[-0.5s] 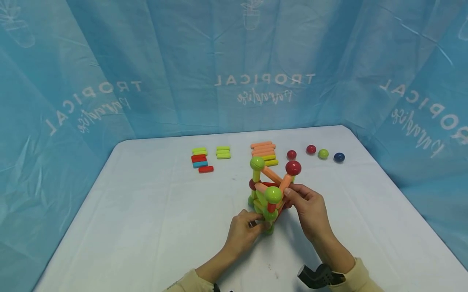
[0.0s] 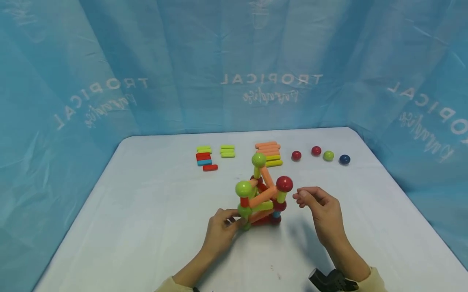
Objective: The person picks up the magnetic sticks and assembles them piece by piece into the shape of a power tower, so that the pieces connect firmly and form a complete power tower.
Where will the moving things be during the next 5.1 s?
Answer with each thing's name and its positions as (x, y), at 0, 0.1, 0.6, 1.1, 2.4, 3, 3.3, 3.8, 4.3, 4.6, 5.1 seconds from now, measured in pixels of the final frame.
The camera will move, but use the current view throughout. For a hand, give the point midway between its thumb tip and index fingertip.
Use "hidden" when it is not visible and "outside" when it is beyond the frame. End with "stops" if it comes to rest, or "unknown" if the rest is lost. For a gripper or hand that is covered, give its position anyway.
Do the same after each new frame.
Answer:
magnetic stick and ball tower: (262, 200) (250, 204) (230, 206) (238, 214) (241, 212) (241, 213) (241, 213) (223, 216) (239, 219) (244, 214) (248, 208)
long orange stick: (263, 196) (248, 203) (219, 198) (231, 210) (231, 209) (232, 209) (232, 209) (218, 216) (240, 222) (245, 218) (250, 211)
short lime stick: (228, 155) (228, 155) (228, 155) (227, 155) (235, 172) (236, 182) (235, 182) (218, 187) (229, 197) (234, 192) (238, 187)
short red stick: (210, 168) (210, 168) (210, 168) (210, 168) (210, 168) (210, 168) (210, 168) (210, 168) (208, 169) (216, 158) (260, 166)
left hand: (240, 217) (228, 216) (211, 203) (218, 212) (220, 212) (220, 212) (220, 211) (203, 223) (216, 240) (221, 235) (226, 230)
right hand: (293, 190) (293, 189) (258, 170) (222, 154) (233, 174) (233, 185) (232, 183) (219, 161) (206, 170) (214, 163) (255, 165)

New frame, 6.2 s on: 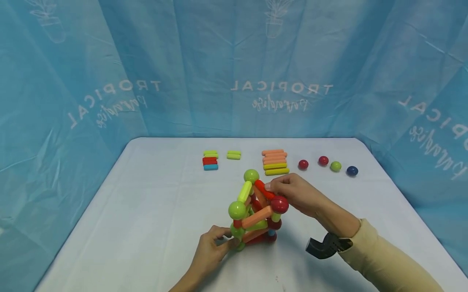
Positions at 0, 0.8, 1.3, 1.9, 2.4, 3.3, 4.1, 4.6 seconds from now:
magnetic stick and ball tower: (255, 215) (226, 218) (222, 229) (240, 219) (258, 205) (257, 205) (240, 204) (243, 205)
long orange stick: (257, 217) (217, 217) (220, 235) (240, 223) (261, 206) (258, 207) (235, 207) (239, 209)
short lime stick: (245, 192) (223, 189) (213, 205) (230, 196) (249, 182) (248, 180) (235, 179) (238, 180)
short red stick: (265, 191) (237, 201) (232, 207) (250, 195) (263, 173) (265, 174) (255, 186) (258, 185)
short blue stick: (211, 167) (211, 167) (210, 167) (236, 158) (266, 183) (266, 193) (236, 196) (240, 196)
left hand: (235, 236) (204, 222) (200, 246) (218, 239) (240, 227) (240, 224) (220, 215) (224, 216)
right hand: (259, 191) (212, 166) (206, 170) (232, 161) (261, 185) (257, 195) (277, 160) (254, 156)

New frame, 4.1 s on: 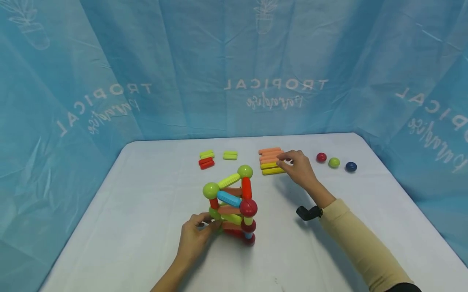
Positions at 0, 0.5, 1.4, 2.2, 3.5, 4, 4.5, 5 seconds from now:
magnetic stick and ball tower: (234, 207) (238, 207) (224, 216) (226, 209) (211, 224) (219, 214) (222, 207) (220, 209)
long orange stick: (229, 210) (233, 211) (219, 223) (222, 217) (210, 235) (219, 223) (218, 216) (217, 217)
short lime stick: (229, 181) (232, 182) (216, 192) (221, 186) (200, 204) (210, 194) (214, 185) (212, 187)
short red stick: (246, 189) (250, 189) (235, 198) (239, 194) (222, 205) (231, 195) (232, 190) (232, 192)
short blue stick: (230, 199) (234, 199) (220, 212) (223, 204) (210, 224) (219, 212) (219, 203) (218, 205)
short lime stick: (230, 157) (230, 157) (229, 159) (233, 161) (212, 176) (223, 167) (229, 162) (226, 162)
short red stick: (207, 165) (207, 165) (207, 165) (207, 165) (205, 167) (223, 139) (233, 196) (242, 196)
left hand: (215, 219) (218, 219) (202, 231) (205, 224) (189, 248) (197, 238) (199, 227) (198, 229)
right hand: (272, 160) (249, 156) (226, 160) (229, 161) (201, 168) (216, 142) (227, 195) (232, 162)

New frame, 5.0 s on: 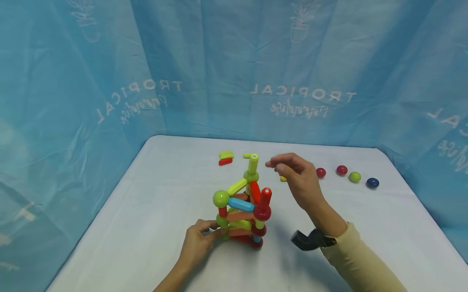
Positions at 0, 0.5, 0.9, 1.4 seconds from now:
magnetic stick and ball tower: (244, 208) (240, 213) (241, 212) (254, 207)
long orange stick: (240, 217) (237, 220) (239, 220) (253, 216)
short red stick: (256, 193) (254, 195) (253, 195) (265, 190)
short blue stick: (241, 204) (240, 209) (240, 209) (254, 205)
short red stick: (265, 198) (263, 204) (264, 203) (280, 195)
short red stick: (225, 161) (224, 162) (231, 166) (268, 135)
left hand: (221, 226) (217, 229) (218, 229) (231, 228)
right hand: (265, 164) (216, 160) (226, 165) (262, 137)

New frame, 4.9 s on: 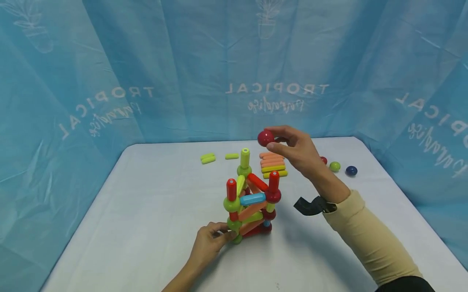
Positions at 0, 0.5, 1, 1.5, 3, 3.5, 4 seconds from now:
long orange stick: (252, 211) (251, 211) (250, 212) (241, 214) (251, 210) (252, 210) (255, 208)
short blue stick: (252, 199) (253, 199) (251, 200) (241, 202) (251, 198) (252, 198) (256, 195)
short red stick: (273, 182) (274, 181) (273, 182) (263, 189) (275, 185) (274, 186) (279, 181)
short red stick: (232, 190) (232, 190) (230, 191) (219, 189) (231, 187) (231, 188) (235, 185)
red magnetic ball: (265, 138) (246, 144) (246, 145) (244, 147) (250, 143) stops
red magnetic ball: (324, 161) (324, 161) (324, 161) (321, 161) (278, 168) (278, 169) (282, 165)
green magnetic ball: (335, 166) (335, 166) (335, 166) (335, 166) (335, 166) (334, 167) (316, 136)
left hand: (231, 229) (231, 230) (229, 230) (221, 228) (230, 227) stops
right hand: (263, 140) (244, 144) (307, 141) (317, 160) (325, 145) (329, 163) (311, 137)

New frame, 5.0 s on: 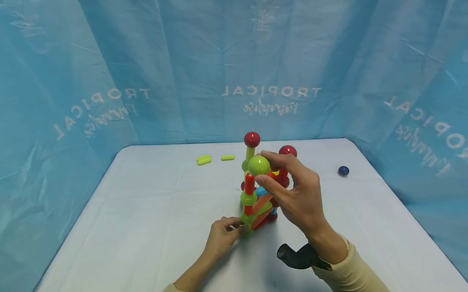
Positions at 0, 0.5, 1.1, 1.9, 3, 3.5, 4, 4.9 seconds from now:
magnetic stick and ball tower: (261, 193) (263, 194) (251, 200) (240, 197) (240, 196) (241, 196) (241, 200) (224, 198)
long orange stick: (262, 202) (268, 203) (251, 214) (236, 208) (237, 207) (238, 208) (240, 214) (214, 207)
short lime stick: (249, 179) (252, 180) (241, 186) (235, 179) (234, 178) (236, 179) (231, 185) (213, 179)
short red stick: (272, 175) (266, 180) (259, 186) (250, 187) (249, 186) (248, 187) (247, 188) hidden
short blue stick: (262, 191) (277, 183) (252, 202) (237, 196) (237, 195) (238, 196) (240, 202) (214, 194)
short lime stick: (250, 153) (252, 155) (248, 162) (251, 161) (246, 158) (248, 159) (239, 162) (243, 164)
short red stick: (283, 174) (289, 161) (274, 188) (257, 193) (257, 191) (260, 192) (263, 193) (226, 199)
short red stick: (249, 184) (260, 188) (230, 195) (218, 179) (217, 179) (219, 180) (218, 193) (201, 172)
red magnetic ball: (252, 140) (253, 141) (248, 148) (252, 146) (246, 141) (251, 144) (242, 148) (241, 150)
red magnetic ball: (287, 152) (291, 150) (277, 172) (259, 178) (259, 174) (262, 176) (265, 177) (226, 184)
green magnetic ball: (259, 166) (265, 171) (231, 179) (217, 164) (217, 163) (218, 164) (218, 177) (199, 157)
long yellow stick: (270, 174) (270, 174) (270, 174) (270, 175) (256, 157) (254, 166) (251, 175) (236, 172)
left hand: (242, 225) (250, 226) (231, 230) (219, 217) (219, 218) (220, 218) (221, 228) (206, 211)
right hand: (254, 166) (262, 172) (288, 154) (264, 176) (252, 166) (253, 171) (266, 167) (263, 178)

